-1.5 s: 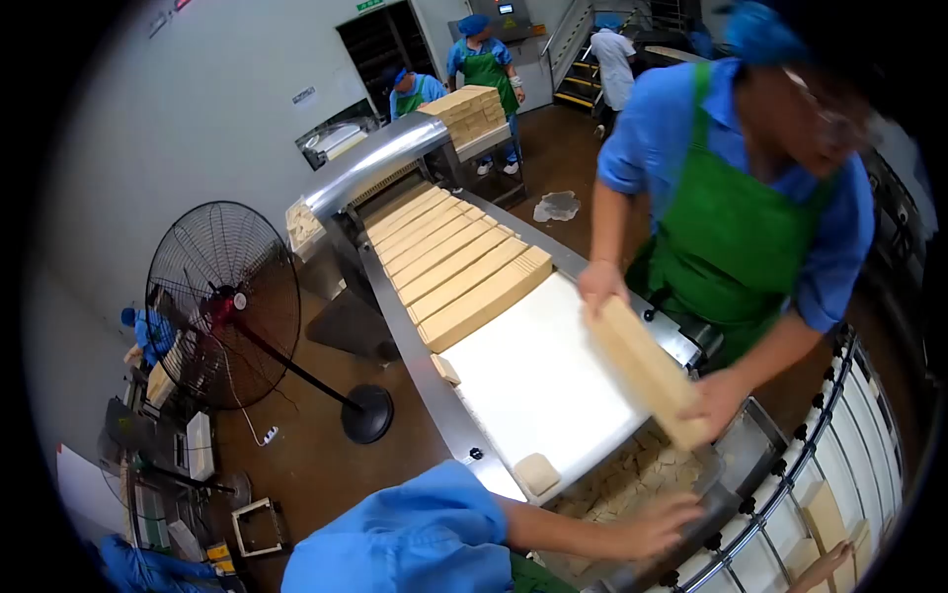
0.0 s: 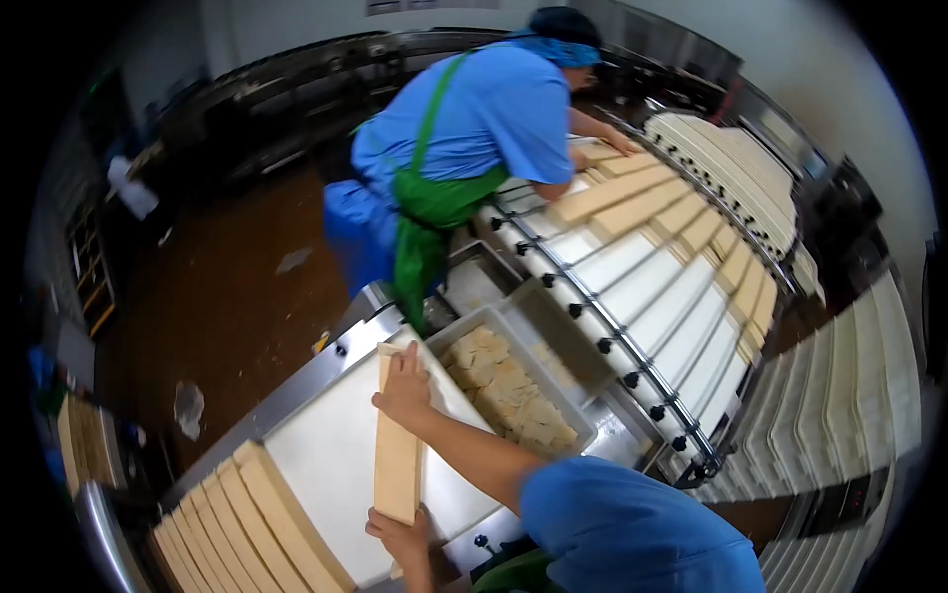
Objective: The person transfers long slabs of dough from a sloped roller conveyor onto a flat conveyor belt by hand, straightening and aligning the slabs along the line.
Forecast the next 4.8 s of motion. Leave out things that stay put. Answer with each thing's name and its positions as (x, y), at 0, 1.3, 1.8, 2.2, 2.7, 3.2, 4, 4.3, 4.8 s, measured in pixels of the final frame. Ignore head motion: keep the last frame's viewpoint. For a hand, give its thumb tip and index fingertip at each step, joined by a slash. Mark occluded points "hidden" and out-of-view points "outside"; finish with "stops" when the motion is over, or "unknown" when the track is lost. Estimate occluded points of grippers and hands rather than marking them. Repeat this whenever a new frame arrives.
long beige dough slab: (397, 437) (690, 282) (717, 258) (709, 263) stops
long beige dough slab: hidden hidden hidden hidden (296, 525) (287, 524) (552, 352) (644, 287) (671, 264)
small dough scrap: hidden hidden (689, 296) (570, 381) hidden hidden hidden hidden hidden
left hand: (416, 513)/(377, 509) (677, 311)/(681, 295) (681, 304)/(685, 281) (576, 403)/(560, 378) (356, 572)/(329, 589) (358, 556)/(325, 570) (504, 438)/(472, 410) (602, 333)/(593, 291) (625, 308)/(629, 280)
right hand: (377, 398)/(398, 353) (710, 246)/(711, 251) (690, 265)/(700, 252) (645, 343)/(638, 321) (407, 516)/(390, 506) (258, 482)/(250, 449) (559, 311)/(590, 296) (655, 262)/(666, 265) (676, 241)/(680, 246)

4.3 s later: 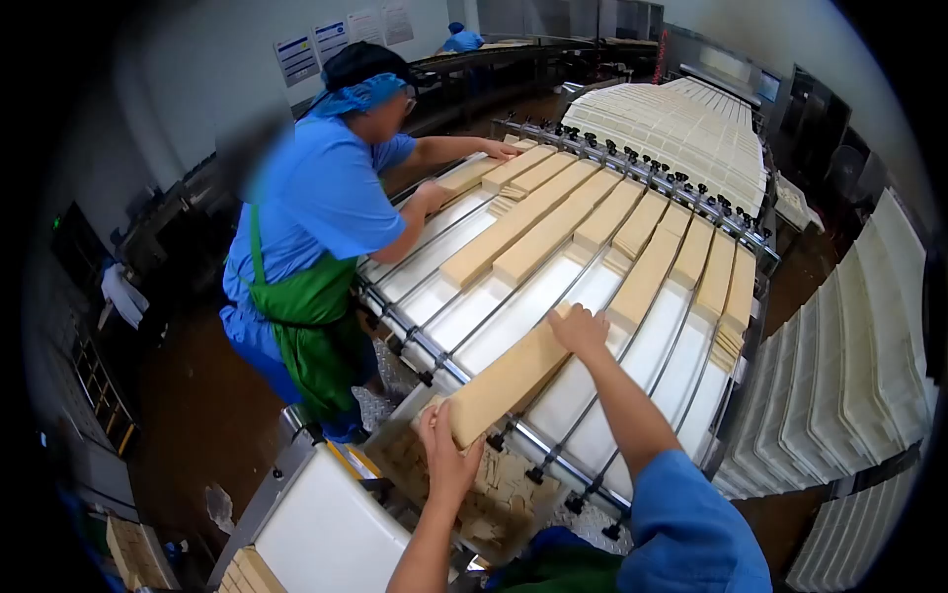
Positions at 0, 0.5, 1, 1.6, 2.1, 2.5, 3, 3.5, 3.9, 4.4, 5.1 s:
long beige dough slab: (511, 378) (572, 314) (574, 309) (593, 292) stops
long beige dough slab: hidden hidden hidden hidden hidden outside outside outside (320, 550) (577, 436) (686, 292)
left hand: (474, 440)/(443, 403) (523, 384)/(519, 352) (561, 345)/(553, 315) (435, 563)/(405, 551) unknown
right hand: (553, 315)/(577, 307) (598, 262)/(609, 262) (575, 271)/(575, 245) (564, 211)/(566, 199) unknown

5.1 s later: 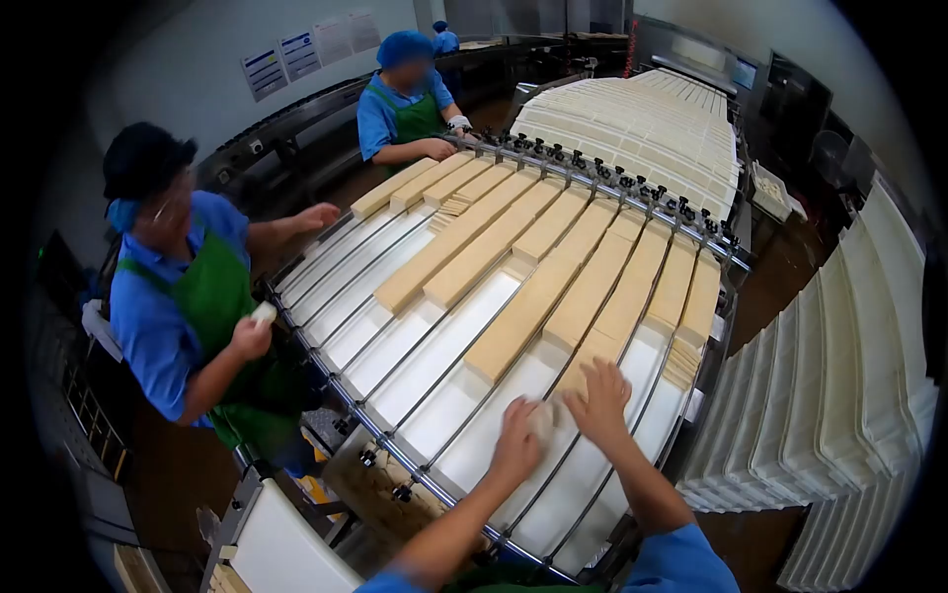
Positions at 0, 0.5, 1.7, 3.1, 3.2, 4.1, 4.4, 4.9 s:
long beige dough slab: hidden hidden outside (358, 414) (381, 392) (480, 298) stops
small dough scrap: hidden hidden hidden hidden hidden (437, 349) (374, 421) hidden
left hand: (530, 434)/(532, 403) (363, 571)/(346, 561) outside (343, 469)/(303, 444) (355, 450)/(324, 421) (437, 366)/(436, 345) (378, 441)/(370, 420) (362, 589)/(357, 581)
right hand: (565, 395)/(584, 367) (457, 494)/(453, 488) outside/(223, 586) (412, 343)/(449, 328) (437, 326)/(464, 318) (483, 264)/(511, 245) (439, 393)/(449, 356) (395, 503)/(404, 486)

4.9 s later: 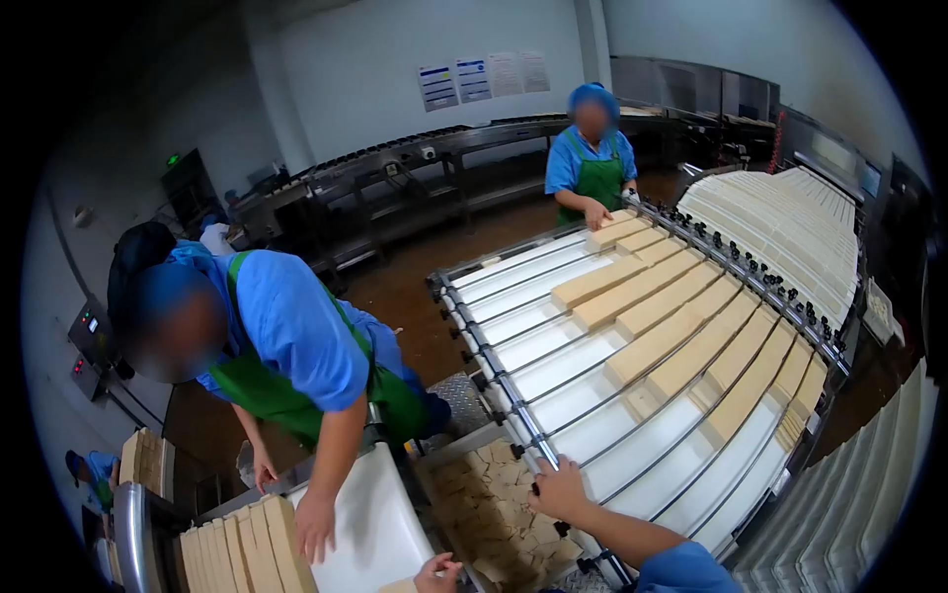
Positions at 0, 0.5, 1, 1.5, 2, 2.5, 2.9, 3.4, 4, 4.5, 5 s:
long beige dough slab: hidden hidden hidden hidden (298, 555) (304, 555) (324, 552) (476, 516) (714, 486) (766, 415) (766, 415)
left hand: (455, 566)/(452, 558) outside (300, 592)/(282, 582) (337, 587)/(316, 571) outside outside outside (422, 566)/(395, 537) (676, 537)/(695, 508) (627, 512)/(640, 484) (367, 567)/(340, 556)
right hand: (530, 495)/(543, 483) (537, 486)/(552, 476) (534, 490)/(549, 480) (534, 490)/(549, 479) (444, 509)/(453, 486) (286, 523)/(289, 499) (300, 514)/(312, 491) (499, 488)/(545, 469) (743, 430)/(760, 420) (716, 484)/(736, 461) (456, 542)/(448, 528)

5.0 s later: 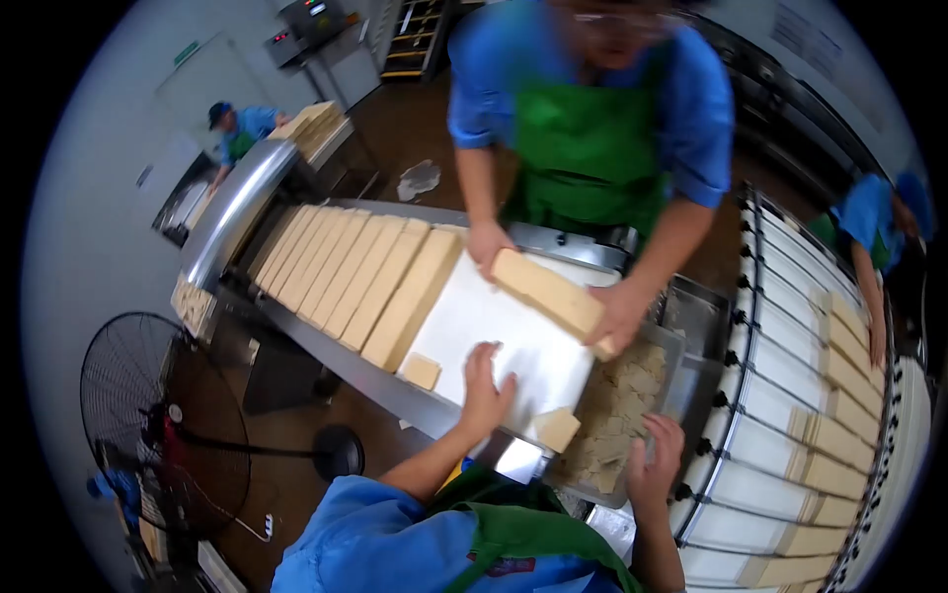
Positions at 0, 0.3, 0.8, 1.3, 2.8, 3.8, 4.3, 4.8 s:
long beige dough slab: (415, 296) (404, 294) (402, 285) (610, 365) outside outside hidden hidden
left hand: (508, 379)/(493, 348) (398, 369)/(366, 347) (411, 368)/(384, 341) (524, 388)/(525, 344) outside (603, 456)/(611, 418) unknown
right hand: (636, 442)/(645, 424) (476, 329)/(489, 303) (426, 254)/(452, 235) (637, 349)/(677, 362) (795, 590)/(793, 592) (719, 493)/(725, 485) unknown

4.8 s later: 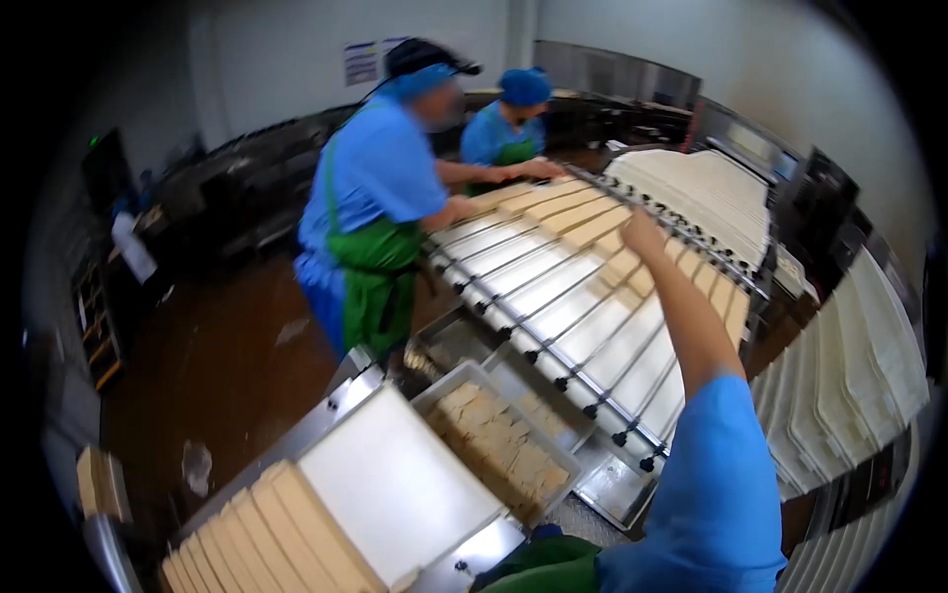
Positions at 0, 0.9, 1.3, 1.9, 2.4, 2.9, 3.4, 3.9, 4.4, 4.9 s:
long beige dough slab: (323, 529) (336, 522) (428, 455) (624, 350) (639, 329) (660, 301) stops
long beige dough slab: hidden hidden hidden hidden hidden hidden (340, 511) (316, 531) (327, 509) (498, 391)

